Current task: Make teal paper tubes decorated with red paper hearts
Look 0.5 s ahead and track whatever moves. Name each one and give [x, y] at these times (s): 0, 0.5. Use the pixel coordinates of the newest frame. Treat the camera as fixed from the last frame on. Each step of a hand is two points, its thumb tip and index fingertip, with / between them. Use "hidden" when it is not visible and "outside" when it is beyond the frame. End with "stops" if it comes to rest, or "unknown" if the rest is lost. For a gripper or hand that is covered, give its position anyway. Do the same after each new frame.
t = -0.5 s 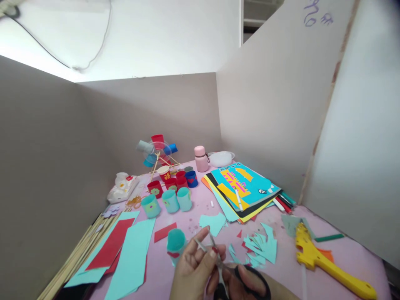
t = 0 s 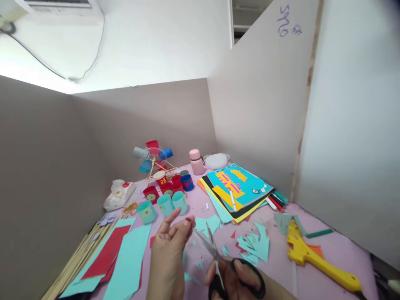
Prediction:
black-handled scissors: [221, 262] [234, 244]
left hand: [190, 216]/[178, 208] [174, 231]/[177, 216]
right hand: [235, 262]/[211, 294] [245, 237]/[221, 249]

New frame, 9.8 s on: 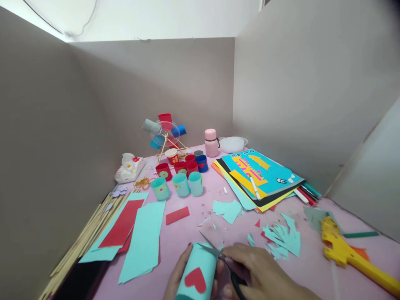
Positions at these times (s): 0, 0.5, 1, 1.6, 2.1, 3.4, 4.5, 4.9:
teal paper tube with red heart: hidden hidden [196, 272] [203, 274] [201, 276] [207, 276] [205, 273] [222, 290]
black-handled scissors: [226, 262] [228, 263] [230, 259] [228, 261] [231, 263] [233, 265] [235, 252] [237, 251]
right hand: [225, 294]/[227, 276] [233, 296]/[236, 285] [228, 288]/[223, 270] [235, 289]/[221, 265] [231, 293]/[233, 282] [234, 299]/[218, 274] [231, 271]/[221, 259] [236, 277]/[222, 247]

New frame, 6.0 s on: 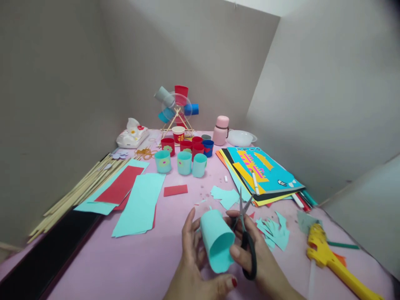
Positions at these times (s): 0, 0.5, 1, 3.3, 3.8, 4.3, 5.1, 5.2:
teal paper tube with red heart: [217, 240] [219, 240] [211, 241] hidden hidden [185, 213] [228, 230] [228, 230]
black-handled scissors: [244, 231] [236, 238] [245, 235] hidden hidden [232, 227] [255, 214] [266, 215]
left hand: [232, 277]/[191, 211] [221, 252]/[188, 207] [206, 233]/[179, 202] unknown
right hand: [231, 250]/[230, 216] [220, 272]/[221, 218] [234, 247]/[226, 214] unknown

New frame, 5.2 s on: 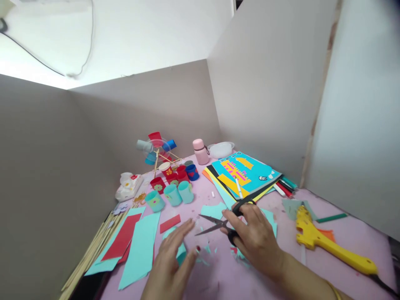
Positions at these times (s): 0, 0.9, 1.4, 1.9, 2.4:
black-handled scissors: [226, 223] [229, 220] [225, 230] [222, 228] [220, 233]
left hand: [193, 243]/[196, 241] [180, 230]/[180, 237] [213, 230]/[213, 232] [210, 230]/[214, 235] [205, 235]/[210, 240]
right hand: [231, 223]/[223, 213] [232, 222]/[227, 216] [232, 226]/[222, 220] [230, 228]/[220, 221] [227, 231]/[217, 226]

